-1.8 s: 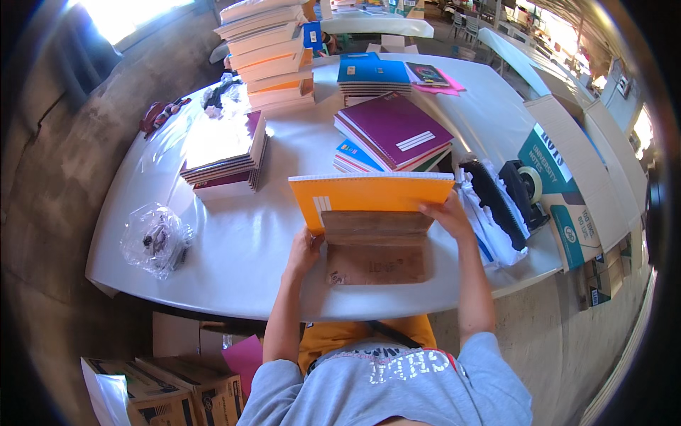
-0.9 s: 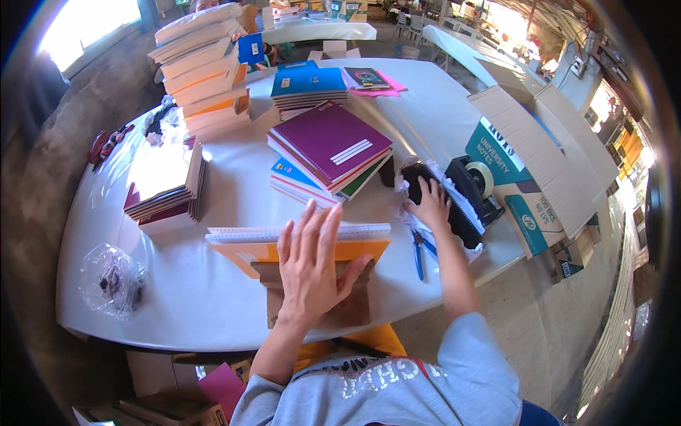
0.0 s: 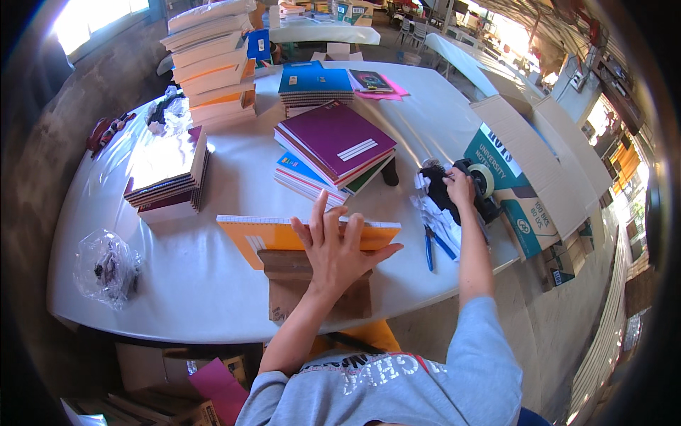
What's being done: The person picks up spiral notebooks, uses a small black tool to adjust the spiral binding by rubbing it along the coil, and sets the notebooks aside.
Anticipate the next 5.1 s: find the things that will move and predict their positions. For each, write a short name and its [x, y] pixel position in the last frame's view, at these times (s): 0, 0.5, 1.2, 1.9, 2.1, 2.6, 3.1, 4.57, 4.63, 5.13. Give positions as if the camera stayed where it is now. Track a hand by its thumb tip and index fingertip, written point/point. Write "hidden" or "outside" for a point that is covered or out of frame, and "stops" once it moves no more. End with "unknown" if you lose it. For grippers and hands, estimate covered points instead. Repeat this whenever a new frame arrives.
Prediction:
orange notebook: [303, 236] [300, 232] [301, 235] [300, 238] [299, 237] [297, 240] [285, 245] [302, 241] [299, 243] [295, 241]
small black rubbing tool: [390, 173] [390, 173] [390, 173] [390, 173] [390, 173] [390, 173] [394, 160] [433, 244] [425, 244] [401, 230]
black spiral coil: hidden hidden [411, 219] [414, 232] [408, 235] [414, 239] [407, 254] [410, 256] [410, 255] [411, 246]
left hand: [396, 241]/[357, 220] [390, 229]/[362, 218] [391, 237]/[368, 228] [395, 239]/[367, 235] [386, 242]/[357, 233] [375, 246]/[343, 241] [370, 256]/[341, 248] [375, 254]/[345, 245] stops
right hand: [444, 179]/[447, 173] [430, 197]/[418, 173] [410, 228]/[405, 217] [416, 235]/[407, 227] [412, 252]/[399, 241] [397, 195]/[392, 191] [394, 174]/[406, 162] [411, 243]/[402, 241] [411, 241]/[402, 238] [403, 236]/[397, 227]

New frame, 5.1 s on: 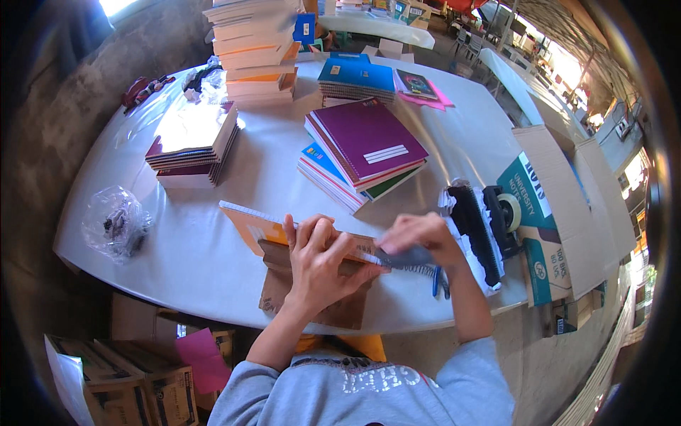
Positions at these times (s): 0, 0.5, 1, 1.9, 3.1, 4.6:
orange notebook: [298, 239] [301, 237] [310, 240] [324, 239] [305, 246] [370, 269]
small black rubbing tool: [405, 256] [387, 236] [377, 213] [334, 186] [272, 190] [379, 151]
black spiral coil: [417, 271] [414, 266] [419, 264] [355, 238] [326, 245] [353, 237]
left hand: [381, 267]/[350, 249] [378, 265]/[343, 218] [355, 249]/[318, 208] [312, 234]/[267, 212] [291, 241]/[239, 217] [153, 206]/[134, 172]
right hand: [411, 258]/[406, 248] [400, 247]/[385, 241] [385, 227]/[373, 220] [344, 194]/[326, 182] [307, 203]/[295, 192] [338, 223]/[290, 225]

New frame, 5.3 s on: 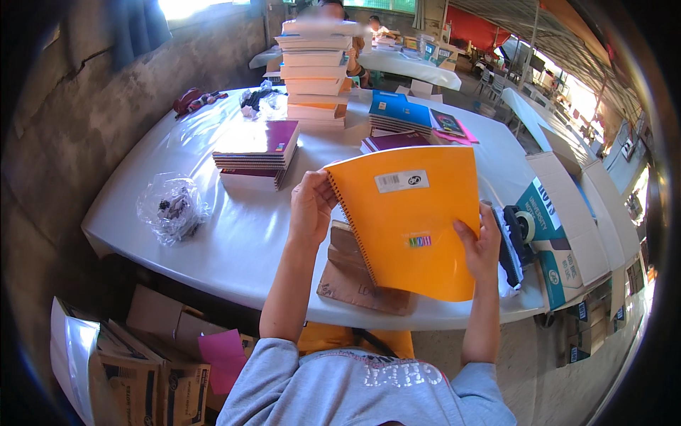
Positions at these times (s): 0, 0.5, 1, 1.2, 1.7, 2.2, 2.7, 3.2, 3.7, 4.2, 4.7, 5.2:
orange notebook: [410, 222] [355, 236] [249, 249] [226, 258] [199, 245] [264, 245] [269, 244] [261, 245] stops
purple notebook: [399, 141] [399, 141] [399, 141] [399, 141] [399, 141] [399, 141] [399, 141] [399, 141] [412, 150] [415, 112] [442, 69] [361, 246]
black spiral coil: [352, 229] [303, 249] [208, 272] [194, 278] [217, 252] [234, 234] [236, 237] [229, 235] stops
left hand: [316, 171]/[333, 166] [260, 201]/[270, 195] [154, 249]/[161, 244] [147, 249]/[153, 251] [141, 252]/[139, 243] [233, 298]/[229, 283] [299, 271]/[280, 251] [249, 259]/[229, 249] [249, 261]/[230, 251] [249, 262]/[231, 252] [343, 233]/[297, 200] [311, 259]/[300, 241]
right hand: [456, 221]/[463, 200] [409, 249]/[413, 228] [295, 253]/[281, 226] [272, 256]/[250, 234] [254, 228]/[235, 220] [315, 261]/[296, 246] [470, 153]/[469, 143] [444, 157]/[448, 168] [433, 161]/[436, 159] [443, 119]/[445, 112] [483, 103]/[487, 100] [443, 263]/[462, 235]

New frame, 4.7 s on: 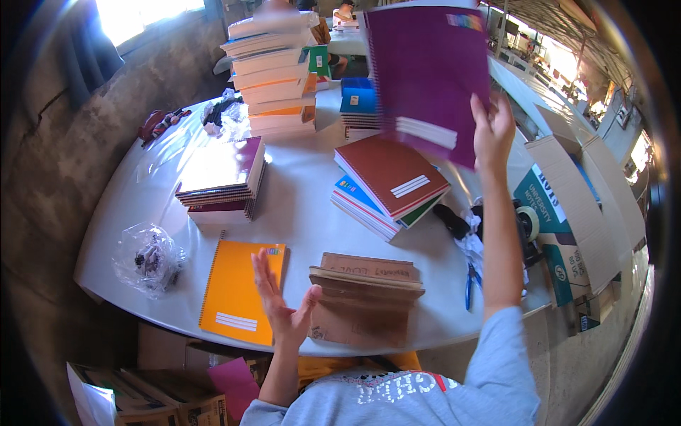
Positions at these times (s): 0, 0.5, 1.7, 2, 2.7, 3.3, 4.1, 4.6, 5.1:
purple notebook: [428, 83] [340, 305] [300, 269] [306, 247] [357, 267] [385, 273] [378, 277] [366, 283] [351, 283]
black spiral coil: hidden hidden hidden hidden hidden hidden [456, 265] [456, 281] [445, 274]
left hand: [319, 288]/[261, 255] [290, 320]/[273, 303] [292, 262]/[286, 251] [302, 261]/[294, 252] [295, 292]/[289, 276] [443, 272]/[425, 258] [442, 275]/[431, 268] [441, 280]/[431, 271] [431, 285]/[407, 268]
right hand: [475, 96]/[479, 91] [437, 305]/[459, 267] [419, 251]/[429, 220] [409, 245]/[416, 219] [484, 240]/[485, 223] [495, 219]/[495, 217] [458, 271]/[453, 257] [456, 285]/[449, 280] [458, 276]/[448, 271]

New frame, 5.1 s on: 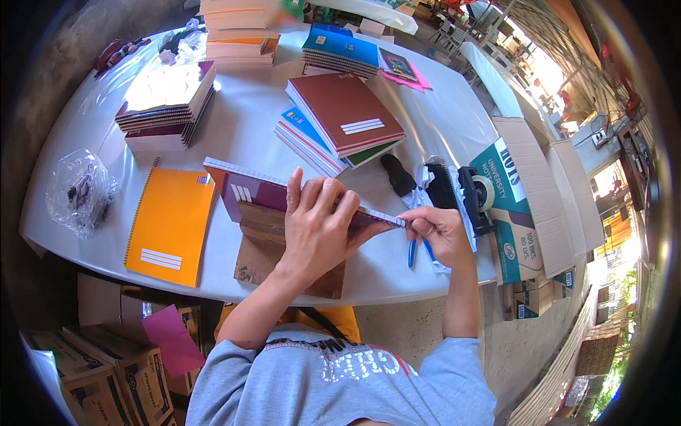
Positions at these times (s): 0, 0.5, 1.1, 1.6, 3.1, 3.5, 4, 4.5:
purple notebook: [285, 197] [274, 201] [272, 202] [270, 208] [298, 201] [314, 214] [306, 217] [297, 209]
small black rubbing tool: [398, 175] [399, 172] [413, 263] [397, 241] [344, 218] [366, 190] [299, 195] [281, 160]
black spiral coil: [396, 220] [406, 278] [429, 294] [424, 283] [404, 256] [383, 222] [347, 224] [313, 208]
left hand: [379, 229]/[354, 205] [362, 256]/[338, 226] [369, 250]/[336, 224] [366, 247]/[336, 220] [324, 215]/[279, 180] [309, 203]/[268, 166] [290, 196]/[245, 165] [274, 193]/[231, 158]
right hand: [411, 225]/[400, 217] [403, 192]/[407, 175] [402, 255]/[396, 241] [395, 231]/[390, 229] [352, 208]/[340, 195] [350, 177]/[340, 162] [309, 183]/[293, 171] [293, 163]/[279, 151]

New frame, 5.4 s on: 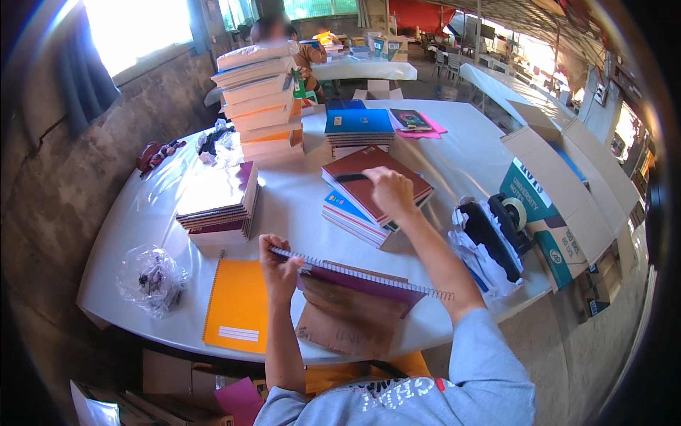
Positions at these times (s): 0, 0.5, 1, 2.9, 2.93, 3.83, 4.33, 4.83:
purple notebook: [356, 283] [336, 251] [380, 243] [238, 307] stops
reddish-brown notebook: [372, 183] [372, 183] [372, 183] [372, 183] [372, 183] [370, 187] [380, 171] [415, 108]
small black rubbing tool: [354, 178] [384, 182] stops
black spiral coil: [362, 275] [336, 265] [320, 260] [205, 313] stops
brown cardboard stand: [349, 315] [349, 315] [349, 315] [349, 315] [346, 311] [358, 302] stops
left hand: [304, 257]/[277, 247] [214, 192]/[226, 179] [286, 197]/[299, 193] [275, 334]/[248, 313] [286, 330]/[259, 304] [364, 240]/[351, 207] [365, 252]/[362, 207] [371, 232]/[359, 195]
right hand: [370, 188]/[363, 173] [359, 246]/[334, 254] [422, 246]/[428, 218] [371, 294]/[370, 262] [375, 302]/[374, 271] [405, 175]/[409, 180] [417, 155]/[420, 148] [450, 112]/[453, 109]

